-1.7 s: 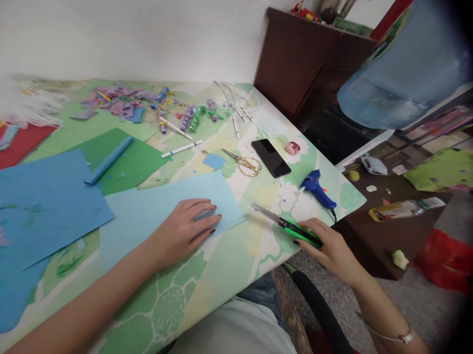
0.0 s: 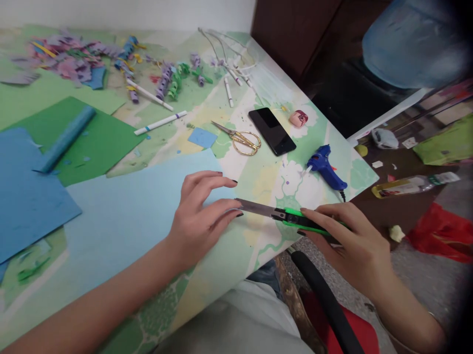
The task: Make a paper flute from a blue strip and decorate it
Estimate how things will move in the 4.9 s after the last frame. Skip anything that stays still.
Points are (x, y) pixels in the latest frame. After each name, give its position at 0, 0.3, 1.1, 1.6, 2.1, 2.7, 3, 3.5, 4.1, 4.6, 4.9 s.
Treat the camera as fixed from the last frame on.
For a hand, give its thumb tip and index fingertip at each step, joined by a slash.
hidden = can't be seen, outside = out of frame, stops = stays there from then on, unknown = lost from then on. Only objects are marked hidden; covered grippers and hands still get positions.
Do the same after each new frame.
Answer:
green and black utility knife: (290, 218) (292, 223) (289, 230) (294, 221) (293, 225) (302, 210) (289, 208) stops
left hand: (238, 206)/(242, 207) (234, 206)/(238, 212) (224, 212)/(230, 223) (213, 208)/(223, 219) (233, 223)/(239, 233) (352, 313)/(366, 325) (261, 236)/(264, 236) (220, 216)/(235, 212) (219, 213)/(236, 213) (217, 210)/(238, 211) (215, 208)/(239, 209)
right hand: (310, 228)/(301, 211) (311, 234)/(300, 216) (309, 241)/(299, 223) (314, 233)/(304, 217) (315, 237)/(306, 220) (321, 222)/(315, 204) (305, 217)/(298, 203) stops

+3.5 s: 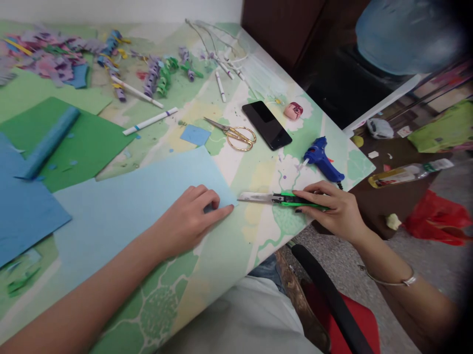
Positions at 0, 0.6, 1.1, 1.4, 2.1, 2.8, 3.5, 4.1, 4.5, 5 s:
green and black utility knife: (285, 200) (284, 200) (285, 203) (285, 203) (284, 203) (281, 202) (283, 207) (282, 208) stops
right hand: (300, 206)/(293, 193) (301, 206)/(293, 194) (302, 209)/(293, 197) (301, 208)/(292, 196) (301, 209)/(292, 196) (298, 209)/(289, 198) (300, 214)/(291, 202) stops

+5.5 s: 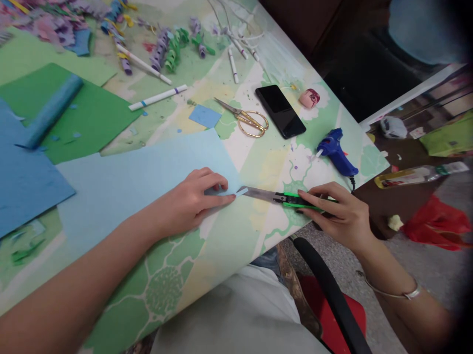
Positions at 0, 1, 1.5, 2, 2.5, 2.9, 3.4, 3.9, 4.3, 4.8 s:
left hand: (221, 200)/(237, 202) (221, 202)/(239, 198) (222, 202)/(238, 201) (223, 202)/(235, 202) (223, 203)/(233, 204) (224, 203)/(231, 205) (222, 201)/(229, 205) (219, 195)/(232, 197) (217, 197)/(228, 202) (214, 201)/(224, 207)
right hand: (306, 208)/(298, 194) (310, 207)/(285, 196) (315, 209)/(281, 199) (316, 208)/(281, 198) (313, 208)/(279, 199) (312, 208)/(278, 199) stops

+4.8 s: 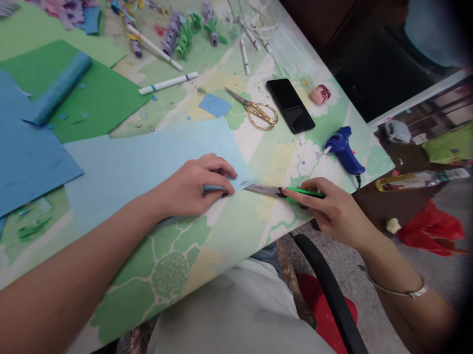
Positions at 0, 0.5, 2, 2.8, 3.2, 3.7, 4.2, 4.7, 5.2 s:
green and black utility knife: (285, 193) (282, 196) (287, 191) (302, 168) (298, 170) (299, 171) (299, 172) (300, 176) (303, 176)
wide light blue paper strip: (159, 178) (159, 178) (165, 178) (187, 153) (187, 150) stops
left hand: (223, 189)/(232, 197) (222, 190)/(231, 198) (237, 164)/(241, 156) (259, 146)/(265, 143) (251, 165)/(259, 170) (250, 168)/(255, 175) (251, 167)/(255, 174) (250, 166)/(266, 169) (249, 167)/(264, 171)
right hand: (316, 204)/(283, 192) (314, 204)/(279, 194) (317, 205)/(287, 190) (323, 176)/(304, 160) (318, 174)/(297, 164) (320, 174)/(299, 165) (320, 175)/(298, 166) (323, 183)/(299, 171) (325, 183)/(305, 171)

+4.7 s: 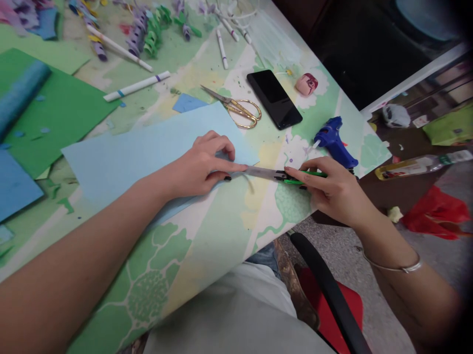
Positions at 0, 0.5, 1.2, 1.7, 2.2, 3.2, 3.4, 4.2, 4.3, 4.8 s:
left hand: (230, 171)/(249, 172) (229, 172)/(246, 175) (230, 167)/(252, 165) (231, 172)/(257, 164) (233, 167)/(256, 165) stops
right hand: (311, 182)/(285, 171) (312, 182)/(290, 171) (311, 188)/(294, 175) (312, 187)/(293, 175) (312, 186)/(291, 176) (309, 187)/(290, 176) (308, 187)/(289, 177) (306, 188)/(288, 177) stops

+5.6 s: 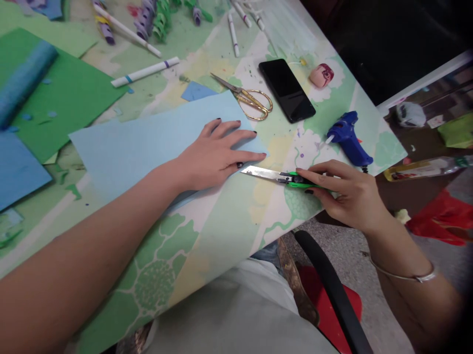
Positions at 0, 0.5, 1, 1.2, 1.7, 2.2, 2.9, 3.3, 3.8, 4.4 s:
green and black utility knife: (289, 179) (288, 178) (288, 178) (287, 178) (289, 179) (286, 179) (283, 179) (280, 180) stops
left hand: (244, 162)/(263, 158) (243, 162)/(263, 158) (234, 171)/(258, 161) (230, 173)/(252, 168) (227, 176)/(253, 166) (225, 174)/(252, 165) (224, 174)/(253, 165) (222, 174)/(253, 165) (220, 176)/(248, 171) (206, 183)/(244, 169)
right hand: (314, 186)/(295, 173) (312, 187)/(294, 174) (313, 187)/(294, 173) (313, 187)/(293, 174) (314, 187)/(293, 174) (312, 186)/(291, 174) (309, 186)/(287, 175) (306, 188)/(285, 175) (304, 188)/(283, 175) (303, 187)/(280, 175)

